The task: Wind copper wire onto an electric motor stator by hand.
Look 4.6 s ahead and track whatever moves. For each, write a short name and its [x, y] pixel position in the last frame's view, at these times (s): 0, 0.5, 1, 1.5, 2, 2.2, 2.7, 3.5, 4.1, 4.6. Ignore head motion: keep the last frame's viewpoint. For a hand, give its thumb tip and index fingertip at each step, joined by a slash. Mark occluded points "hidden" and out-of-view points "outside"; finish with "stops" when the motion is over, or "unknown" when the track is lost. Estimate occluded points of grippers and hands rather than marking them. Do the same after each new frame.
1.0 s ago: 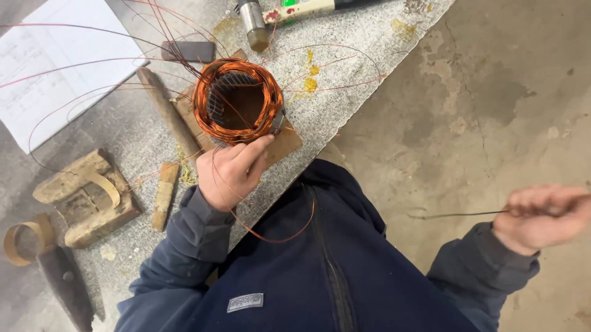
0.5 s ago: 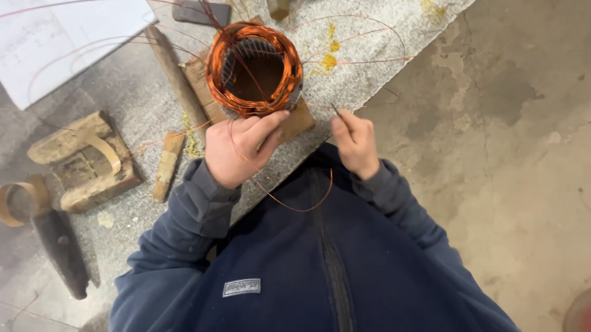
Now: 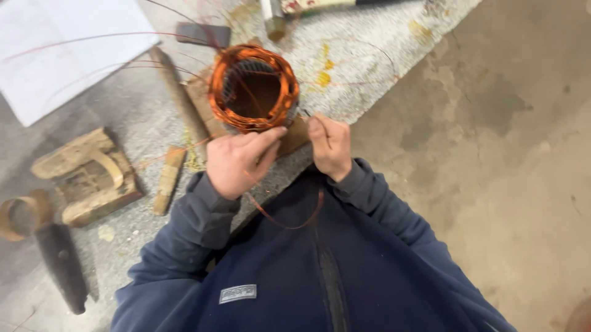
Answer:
thin metal hook tool: [308, 115] [429, 202] [370, 195] [308, 188] [310, 188] [309, 190] [309, 191] [311, 182] [308, 187] [309, 187]
loose copper wire strand: [288, 227] [290, 234] [293, 222] [292, 224] [299, 209] [297, 189] [293, 219] [280, 227] [284, 221] [281, 226]
left hand: [275, 143]/[282, 129] [277, 147]/[285, 130] [276, 143]/[282, 125] [273, 147]/[291, 118] [301, 134]/[301, 124] [299, 132]/[301, 116] [294, 132]/[298, 115] [296, 128]/[288, 131] [287, 130]/[283, 125] [288, 135]/[287, 126]
right hand: [311, 120]/[306, 125] [506, 185]/[468, 192] [426, 175]/[423, 191] [313, 192]/[322, 198] [311, 192]/[325, 197] [309, 195]/[323, 198] [309, 197]/[321, 200] [312, 191]/[319, 194] [305, 193]/[312, 194] [305, 194]/[312, 195]

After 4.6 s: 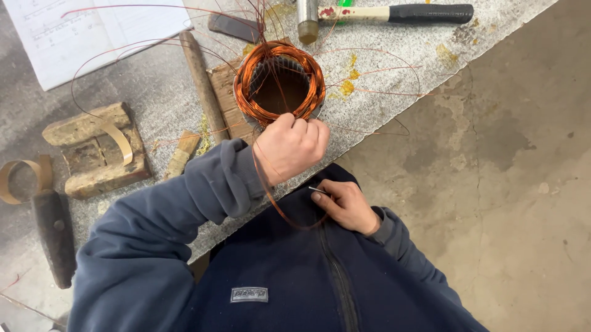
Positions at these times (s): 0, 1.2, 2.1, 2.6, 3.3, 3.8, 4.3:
thin metal hook tool: [318, 190] [318, 190] [317, 189] [320, 185] [311, 147] [343, 171] [397, 193]
loose copper wire strand: [291, 224] [276, 231] [283, 226] [267, 242] [277, 237] [282, 244] [294, 247]
left hand: [308, 135]/[309, 126] [312, 136]/[313, 129] [313, 134]/[313, 127] [306, 140]/[308, 126] [295, 152]/[300, 135] [301, 162]/[308, 136] [331, 207]/[328, 191]
right hand: [314, 196]/[320, 198] [314, 196]/[321, 198] [316, 194]/[323, 198] [327, 187]/[323, 192] [317, 153]/[314, 149] [353, 184]/[354, 193] [401, 197]/[397, 188]

